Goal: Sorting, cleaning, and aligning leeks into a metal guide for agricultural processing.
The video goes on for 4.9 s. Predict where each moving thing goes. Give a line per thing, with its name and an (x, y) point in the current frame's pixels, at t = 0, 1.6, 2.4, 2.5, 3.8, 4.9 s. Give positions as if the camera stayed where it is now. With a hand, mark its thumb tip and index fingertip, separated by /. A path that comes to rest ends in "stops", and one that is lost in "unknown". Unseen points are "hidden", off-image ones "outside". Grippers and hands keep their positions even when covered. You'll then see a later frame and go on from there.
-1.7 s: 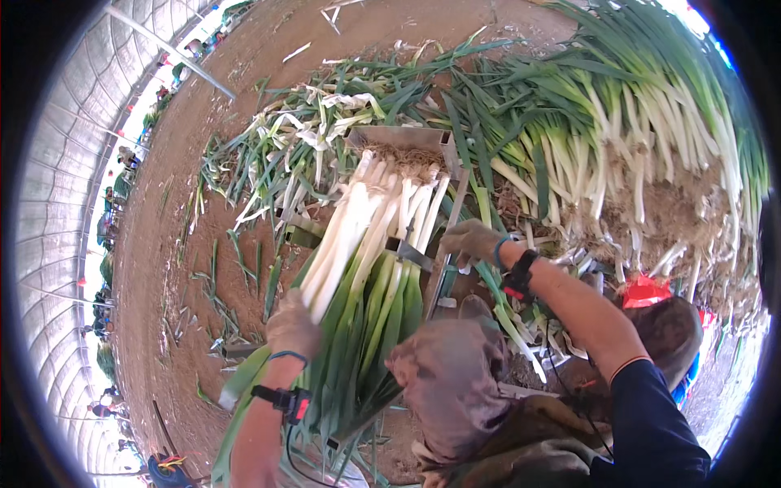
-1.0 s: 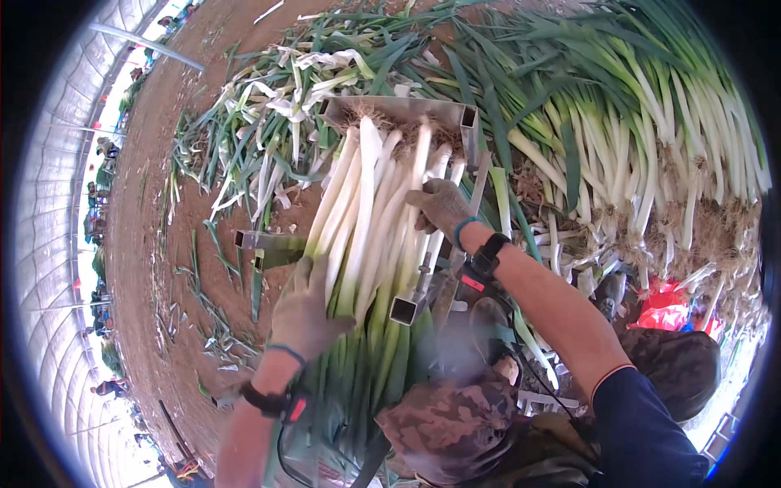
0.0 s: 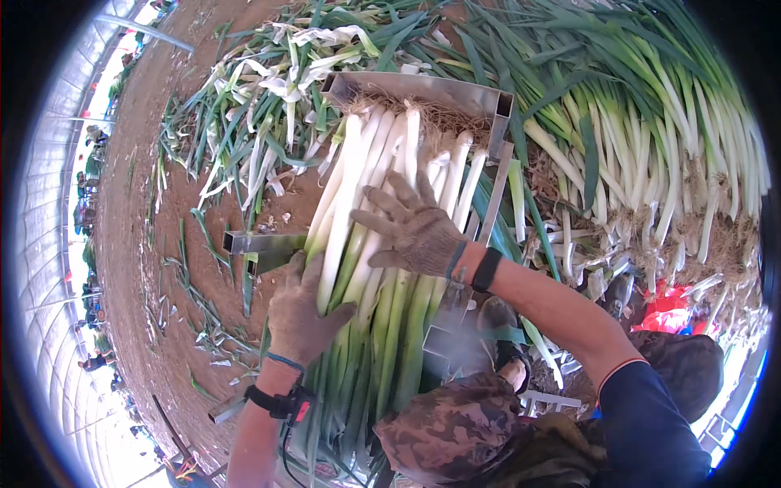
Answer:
bunch of leeks: (330, 283) (348, 264) (348, 264) (348, 264) hidden hidden
bunch of leeks: hidden hidden (680, 115) (680, 113) (615, 302) hidden
left hand: (347, 309)/(316, 251) (326, 301)/(309, 248) (341, 302)/(315, 249) (342, 302)/(315, 249) (328, 285)/(304, 238) unknown
right hand: (372, 264)/(357, 213) (631, 142)/(635, 112) (689, 179)/(693, 167) (688, 175)/(693, 166) (593, 430)/(590, 416) unknown

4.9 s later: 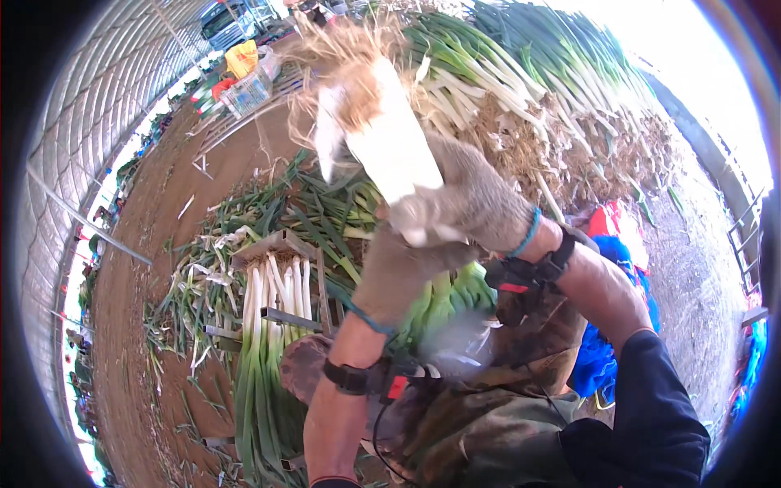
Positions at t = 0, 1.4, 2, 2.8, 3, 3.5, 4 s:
bunch of leeks: (427, 238) (449, 245) (460, 259) (437, 280) (242, 254) (154, 435) (263, 413)
left hand: (462, 250)/(454, 222) (468, 250)/(453, 246) (476, 277)/(467, 271) (455, 270)/(436, 244) (288, 194)/(259, 176) (164, 446)/(146, 430) (275, 427)/(272, 421)
right hand: (384, 226)/(376, 163) (403, 181)/(397, 178) (423, 165)/(409, 158) (404, 136)/(353, 119) (367, 1)/(284, 40) (330, 258)/(323, 258) (327, 363)/(328, 365)

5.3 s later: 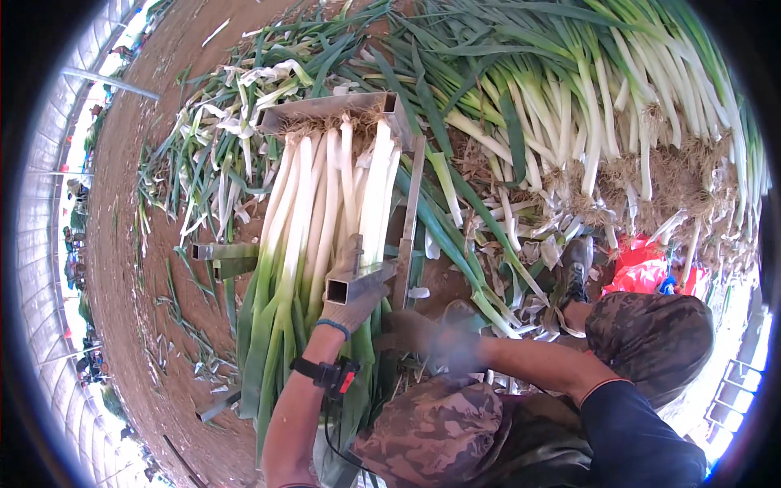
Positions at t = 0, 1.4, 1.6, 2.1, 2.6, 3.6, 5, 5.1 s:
bunch of leeks: hidden hidden hidden hidden (603, 80) (567, 112) (624, 484) outside
left hand: (386, 278)/(375, 251) (367, 314)/(354, 273) (376, 317)/(362, 284) (377, 305)/(359, 271) (354, 294)/(345, 272) (349, 289)/(337, 276) (590, 428)/(608, 406) (599, 424)/(613, 401)
right hand: (379, 345)/(377, 336) (382, 205)/(391, 212) (370, 174)/(369, 157) (359, 209)/(360, 189) (362, 201)/(354, 173) (538, 180)/(544, 176) (628, 465)/(609, 458) (652, 445)/(628, 434)

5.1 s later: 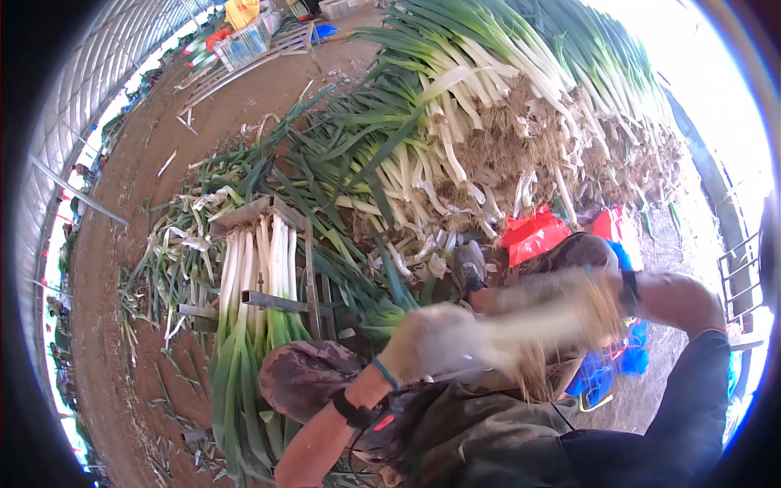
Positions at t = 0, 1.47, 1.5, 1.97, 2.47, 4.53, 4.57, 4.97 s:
bunch of leeks: (439, 339) (481, 267) (489, 267) (467, 245) (138, 318) (252, 297) stops
bunch of leeks: hidden hidden hidden hidden hidden (344, 242) (342, 251) (356, 259)
left hand: (469, 347)/(469, 322) (472, 312)/(492, 268) (482, 307)/(489, 262) (472, 232)/(431, 175) (135, 342)/(117, 295) (268, 332)/(257, 312) (267, 335)/(255, 315) (270, 326)/(257, 306)
right hand: (491, 319)/(478, 331) (428, 203)/(387, 148) (435, 195)/(398, 145) (448, 140)/(429, 82) (336, 132)/(322, 115) (359, 262)/(368, 254) (348, 277)/(357, 270) (383, 305)/(386, 302)

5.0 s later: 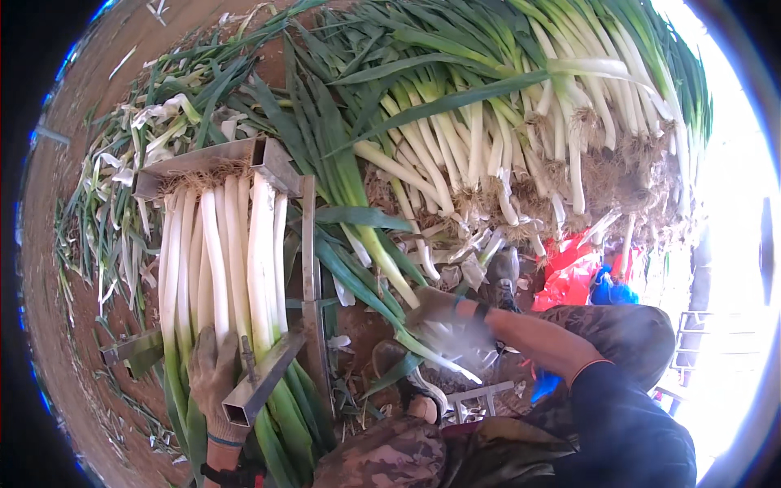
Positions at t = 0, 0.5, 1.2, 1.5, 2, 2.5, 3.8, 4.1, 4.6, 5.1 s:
bunch of leeks: (372, 242) (368, 146) (367, 160) (367, 162) (441, 300) (520, 463) (664, 474) (670, 474) (656, 456) (658, 479)
left hand: (254, 369)/(228, 335) (243, 366)/(229, 338) (249, 364)/(231, 334) (251, 365)/(232, 335) (242, 352)/(223, 316) (535, 456)/(569, 434) (661, 448)/(681, 422) (650, 448)/(659, 425) (628, 434)/(637, 406) (633, 464)/(646, 426)
right hand: (406, 319)/(406, 310) (429, 174)/(427, 166) (405, 208)/(412, 191) (408, 224)/(418, 205) (483, 391)/(475, 382) outside/(563, 480) unknown

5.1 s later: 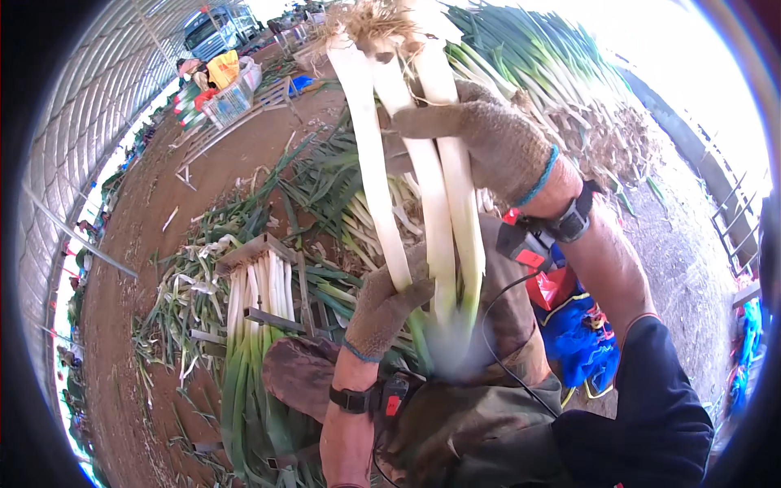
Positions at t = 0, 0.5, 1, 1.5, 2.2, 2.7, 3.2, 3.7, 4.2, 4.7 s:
bunch of leeks: (433, 268) (452, 270) (460, 265) (473, 269) (484, 271) (354, 267) hidden (177, 429) (213, 396) (225, 349)
left hand: (434, 284)/(435, 255) (483, 306)/(471, 281) (487, 297)/(480, 277) (491, 286)/(485, 271) (492, 288)/(488, 268) (392, 281)/(372, 251) unknown
right hand: (399, 117)/(383, 103) (408, 154)/(387, 126) (425, 148)/(413, 112) (468, 90)/(443, 1) (519, 20)/(509, 23) (539, 126)/(535, 122) (295, 145)/(289, 132) (265, 271)/(255, 261) (253, 328)/(240, 324) (230, 301)/(237, 310)

